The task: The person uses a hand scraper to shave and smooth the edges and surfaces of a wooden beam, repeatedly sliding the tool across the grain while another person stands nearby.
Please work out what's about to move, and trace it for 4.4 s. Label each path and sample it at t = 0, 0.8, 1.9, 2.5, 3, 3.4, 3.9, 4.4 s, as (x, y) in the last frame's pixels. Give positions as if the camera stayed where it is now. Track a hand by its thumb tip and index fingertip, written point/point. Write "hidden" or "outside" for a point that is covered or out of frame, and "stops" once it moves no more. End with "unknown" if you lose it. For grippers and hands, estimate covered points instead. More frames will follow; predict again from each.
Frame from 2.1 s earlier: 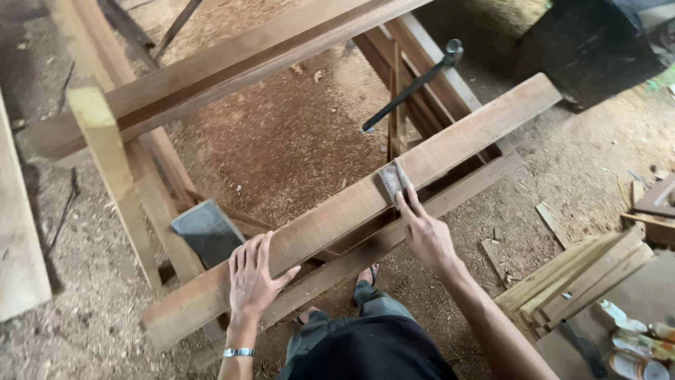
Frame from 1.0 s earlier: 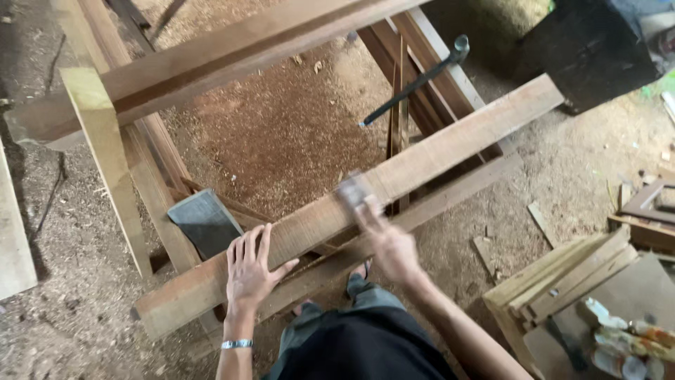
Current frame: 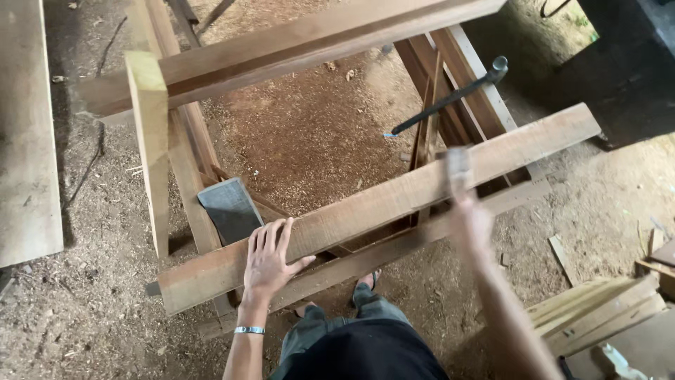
flat grey hand scraper: (458, 172) (401, 190) (435, 180) (412, 188) (342, 214) (390, 196) (407, 185) (378, 194)
left hand: (314, 258)/(288, 216) (314, 259)/(285, 216) (311, 261)/(281, 213) (252, 289)/(210, 241) stops
right hand: (456, 189)/(455, 175) (425, 219)/(410, 194) (434, 226)/(437, 188) (410, 234)/(408, 196) (362, 247)/(341, 218) (389, 233)/(383, 207) (398, 214)/(398, 190) (370, 217)/(386, 207)

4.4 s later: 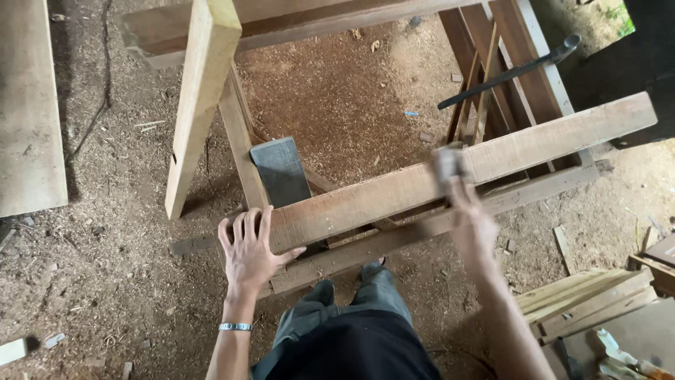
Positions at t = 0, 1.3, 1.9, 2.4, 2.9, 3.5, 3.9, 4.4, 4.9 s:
flat grey hand scraper: (450, 172) (490, 176) (463, 175) (410, 170) (385, 179) (348, 207) (461, 182) (497, 178) (521, 212)
left hand: (307, 253)/(268, 204) (310, 250)/(273, 204) (309, 251)/(272, 205) (310, 250)/(273, 204) (310, 252)/(274, 205) (312, 253)/(275, 206) (313, 252)/(276, 206) (313, 253)/(275, 207) (415, 246)/(407, 205)
right hand: (445, 193)/(452, 187) (482, 215)/(486, 189) (461, 218)/(464, 191) (450, 215)/(456, 199) (424, 209)/(418, 185) (372, 227)/(371, 250) (448, 204)/(456, 187) (494, 204)/(492, 196) (499, 259)/(520, 228)

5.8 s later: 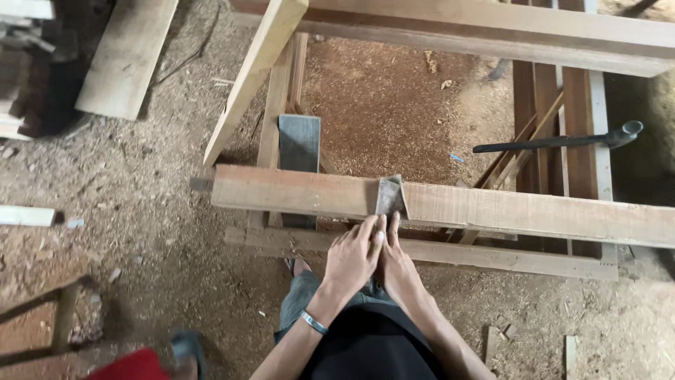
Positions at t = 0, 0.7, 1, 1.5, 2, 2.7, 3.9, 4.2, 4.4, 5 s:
flat grey hand scraper: (390, 201) (390, 214) (388, 210) (375, 204) (376, 202) (374, 205) (370, 202) (373, 201) stops
left hand: (379, 236)/(376, 218) (392, 265)/(370, 227) (400, 271)/(381, 223) (377, 254)/(370, 218) (364, 255)/(367, 215) (369, 256)/(371, 212) (370, 243)/(362, 214) (371, 251)/(371, 216) (363, 253)/(374, 216) (374, 262)/(375, 214)
right hand: (387, 253)/(386, 218) (417, 235)/(416, 233) (401, 218)/(409, 222) (382, 226)/(389, 217) (389, 211)/(401, 217) (396, 216)/(400, 213) (375, 207)/(379, 216) (377, 203)/(382, 213) (389, 199)/(386, 214) (447, 177)/(440, 188)

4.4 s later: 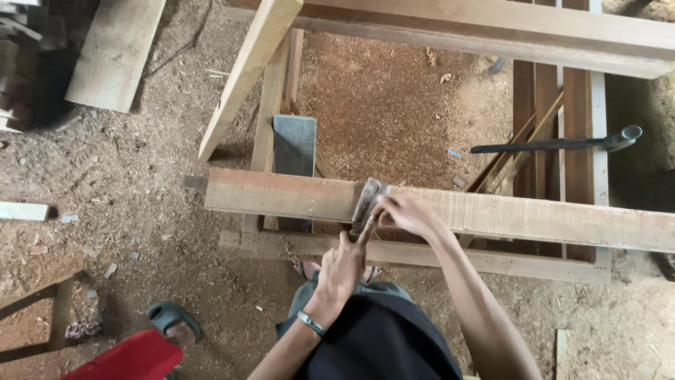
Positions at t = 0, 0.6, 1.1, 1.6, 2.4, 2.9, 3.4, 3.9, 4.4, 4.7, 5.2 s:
flat grey hand scraper: (370, 202) (373, 202) (286, 192) (253, 184) (260, 183) (300, 183) (301, 180) (313, 187) (318, 192) (317, 196) (309, 198)
left hand: (358, 253)/(370, 217) (368, 262)/(371, 216) (309, 241)/(302, 202) (275, 213)/(272, 201) (272, 234)/(261, 193) (297, 234)/(300, 198) (294, 228)/(297, 191) (297, 234)/(298, 195) (319, 239)/(313, 194) (300, 243)/(318, 206) (299, 242)/(309, 206)
right hand: (386, 200)/(382, 215) (445, 180)/(438, 190) (449, 183)/(445, 196) (450, 183)/(449, 187) (452, 180)/(450, 177) (451, 179)/(448, 189) (447, 179)/(445, 191) (445, 177)/(448, 191) (447, 179)/(445, 188) (448, 180)/(447, 190) (444, 174)/(444, 177)

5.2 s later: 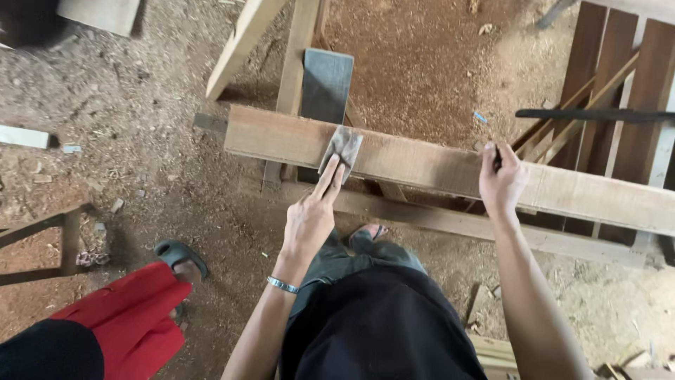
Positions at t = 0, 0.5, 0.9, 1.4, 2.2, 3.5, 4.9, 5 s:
flat grey hand scraper: (341, 154) (335, 149) (344, 126) (268, 130) (354, 144) (316, 134) (273, 114) (293, 119)
left hand: (323, 201)/(341, 162) (305, 202)/(330, 158) (329, 182)/(330, 155) (285, 183)/(282, 132) (320, 192)/(345, 149) (317, 194)/(318, 159) (288, 166)/(289, 116) (308, 171)/(314, 124)
right hand: (490, 145)/(487, 148) (500, 139)/(498, 147) (494, 137)/(502, 139) (485, 145)/(487, 154) (494, 148)/(506, 158) (492, 151)/(496, 162) (487, 152)/(491, 159) (486, 151)/(490, 158)

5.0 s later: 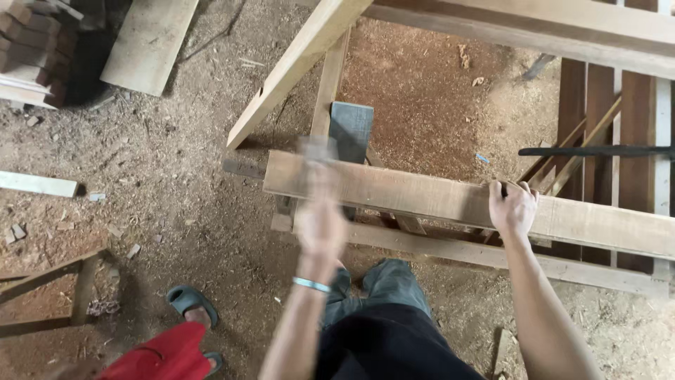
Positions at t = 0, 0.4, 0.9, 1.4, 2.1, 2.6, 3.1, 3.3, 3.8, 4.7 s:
flat grey hand scraper: (317, 161) (313, 154) (297, 152) (325, 160) (345, 159) (382, 188) (378, 167) (386, 177) (415, 186) (452, 203)
left hand: (332, 209)/(336, 165) (319, 212)/(325, 164) (310, 200)/(304, 159) (326, 210)/(339, 173) (339, 232)/(348, 189) (360, 222)/(374, 190) (378, 211)/(382, 184) (390, 209)/(393, 188) (389, 236)/(397, 195) (428, 247)/(438, 206)
right hand: (495, 182)/(500, 188) (498, 183)/(500, 190) (498, 177)/(506, 187) (497, 182)/(499, 190) (493, 184)/(500, 190) (496, 172)/(506, 166) (494, 180)/(500, 189) (496, 182)/(500, 188) (493, 189)/(493, 193) (507, 189)/(502, 196)

